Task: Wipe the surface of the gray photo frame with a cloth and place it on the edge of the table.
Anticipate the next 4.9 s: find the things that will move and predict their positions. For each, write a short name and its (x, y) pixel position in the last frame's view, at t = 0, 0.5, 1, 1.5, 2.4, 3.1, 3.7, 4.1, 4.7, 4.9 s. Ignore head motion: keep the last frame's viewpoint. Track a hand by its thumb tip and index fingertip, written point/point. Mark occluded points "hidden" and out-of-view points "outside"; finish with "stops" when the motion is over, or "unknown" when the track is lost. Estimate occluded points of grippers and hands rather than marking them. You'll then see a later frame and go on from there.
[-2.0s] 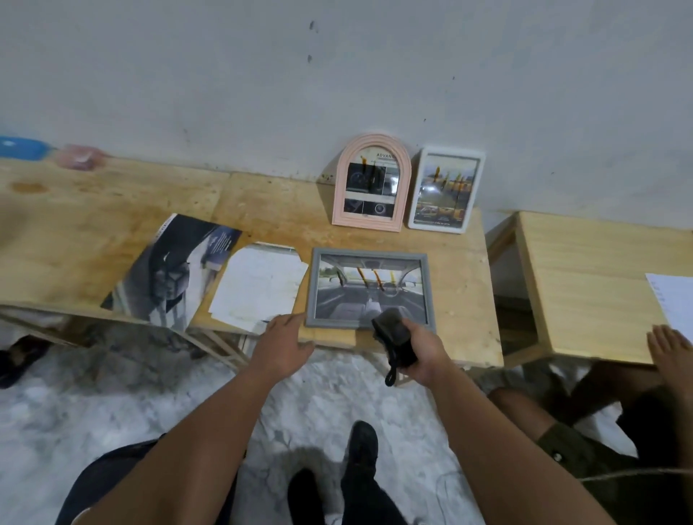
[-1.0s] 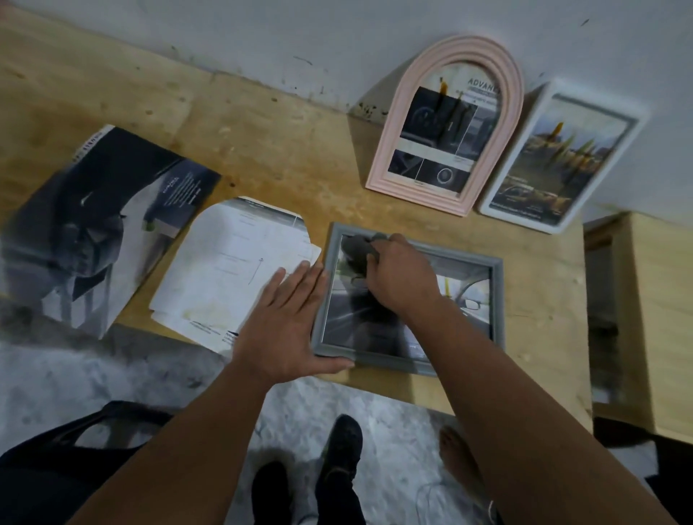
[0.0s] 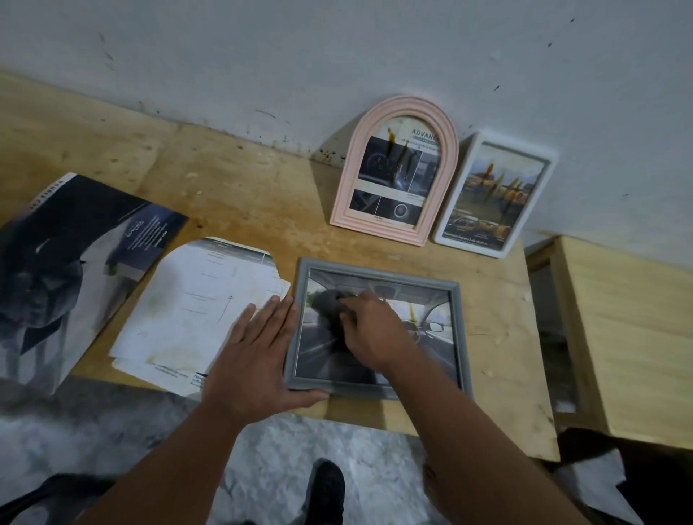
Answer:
dark gray cloth: (331, 307) (344, 295) (324, 364) (367, 303) (356, 308) (337, 308) (349, 313) (364, 287) (376, 315) (366, 346)
right hand: (345, 311)/(340, 309) (360, 296)/(351, 298) (343, 368)/(325, 364) (383, 302)/(372, 306) (373, 310)/(361, 308) (351, 326)/(336, 312) (364, 328)/(347, 314) (374, 300)/(366, 287) (390, 320)/(377, 313) (385, 353)/(369, 350)

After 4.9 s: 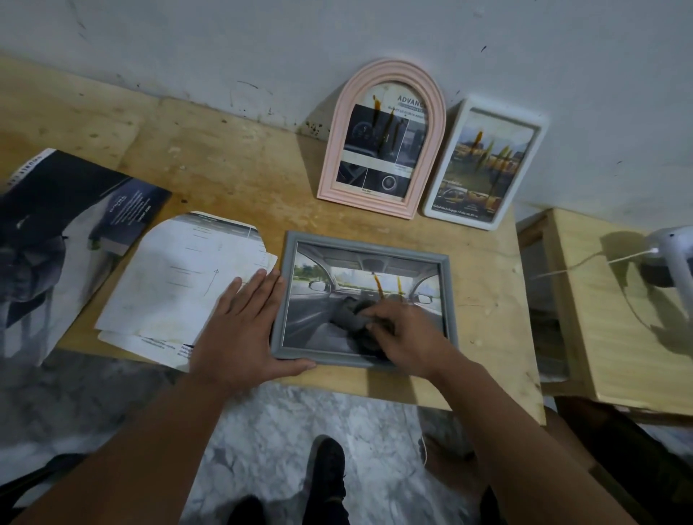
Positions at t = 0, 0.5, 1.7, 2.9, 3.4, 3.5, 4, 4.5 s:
dark gray cloth: (353, 316) (329, 296) (388, 309) (372, 285) (413, 273) (402, 278) (384, 309) (369, 328)
right hand: (372, 322)/(356, 320) (345, 315)/(328, 307) (395, 300)/(384, 299) (385, 295)/(381, 293) (431, 276)/(415, 265) (417, 282)/(402, 269) (408, 307)/(389, 303) (396, 332)/(372, 327)

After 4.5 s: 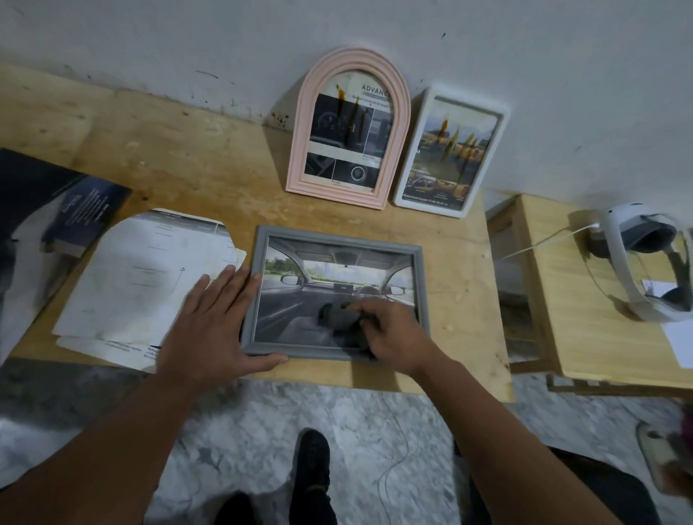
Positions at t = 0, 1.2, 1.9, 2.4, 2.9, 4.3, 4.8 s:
dark gray cloth: (341, 319) (357, 292) (352, 308) (386, 334) (269, 322) (354, 277) (404, 280)
right hand: (367, 322)/(344, 318) (375, 307)/(362, 294) (361, 334)/(350, 318) (409, 349)/(398, 340) (293, 338)/(281, 328) (359, 299)/(348, 262) (411, 276)/(401, 277)

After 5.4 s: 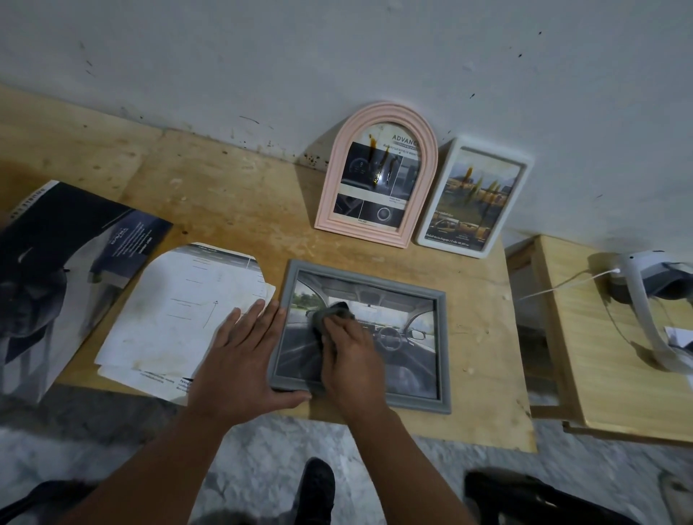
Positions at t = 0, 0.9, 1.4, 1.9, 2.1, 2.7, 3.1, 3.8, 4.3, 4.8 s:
dark gray cloth: (330, 318) (334, 302) (342, 306) (386, 306) (360, 316) (440, 302) (348, 335) (347, 294) (287, 351) (477, 335)
right hand: (329, 337)/(325, 320) (350, 293)/(340, 289) (351, 312)/(351, 297) (398, 316)/(393, 302) (371, 333)/(366, 333) (441, 315)/(460, 293) (336, 357)/(333, 338) (341, 311)/(335, 304) (289, 377)/(288, 365) (488, 342)/(482, 334)

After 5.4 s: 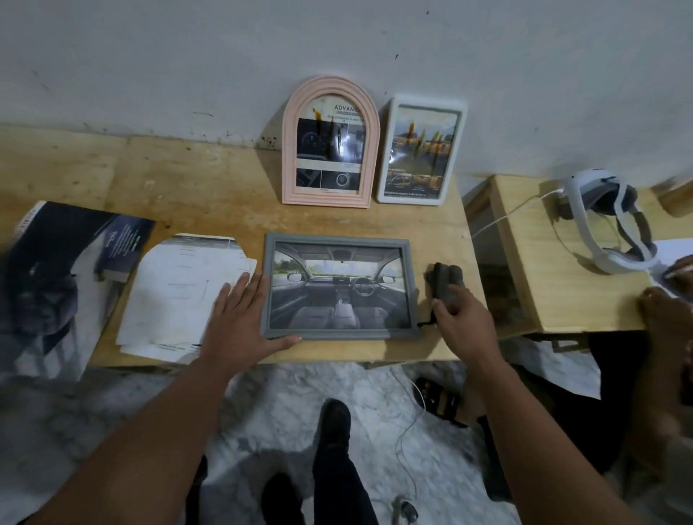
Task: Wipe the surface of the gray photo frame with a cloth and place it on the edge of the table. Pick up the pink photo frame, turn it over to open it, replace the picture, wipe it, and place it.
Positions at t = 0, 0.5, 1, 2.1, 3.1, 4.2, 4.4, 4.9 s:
gray photo frame: (339, 286) (339, 287) (301, 265) (182, 108) stops
pink arched photo frame: (330, 143) (330, 143) (330, 143) (330, 143) (331, 145) (348, 237) (352, 271) (349, 286)
brown arched backing board: hidden hidden hidden hidden hidden (355, 220) (358, 257) (353, 276)
left hand: (300, 335)/(263, 274) (282, 241)/(273, 263) (210, 230)/(199, 241) (99, 85)/(91, 85) (297, 144)/(278, 138) (338, 250)/(344, 240) (348, 312)/(361, 297) (328, 334)/(328, 302)
right hand: (436, 300)/(449, 286) (398, 279)/(411, 290) (376, 262)/(381, 259) (229, 115)/(244, 114) (363, 89)/(366, 92) (407, 195)/(397, 209) (409, 225)/(401, 226) (410, 265)/(407, 266)

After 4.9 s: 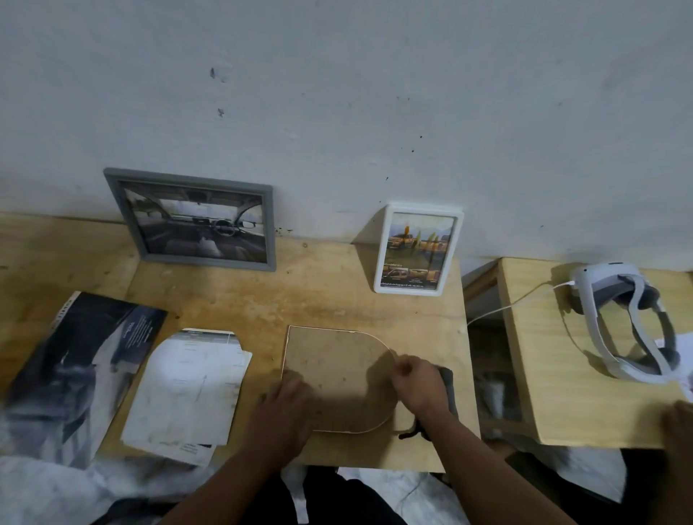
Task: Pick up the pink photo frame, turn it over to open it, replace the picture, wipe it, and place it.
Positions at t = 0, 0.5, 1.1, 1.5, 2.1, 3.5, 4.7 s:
brown arched backing board: (339, 379) (337, 380) (333, 379) (333, 379) (334, 379) (345, 294) (322, 279)
left hand: (308, 441)/(311, 406) (296, 400)/(283, 367) (296, 391)/(280, 367) (293, 394)/(281, 368) (294, 394)/(280, 369) (292, 369)/(299, 381) (288, 381)/(286, 389)
right hand: (395, 371)/(395, 370) (393, 376)/(396, 388) (389, 377)/(389, 387) (391, 379)/(389, 383) (386, 388)/(387, 387) (397, 283)/(396, 278) (376, 383)/(379, 361)

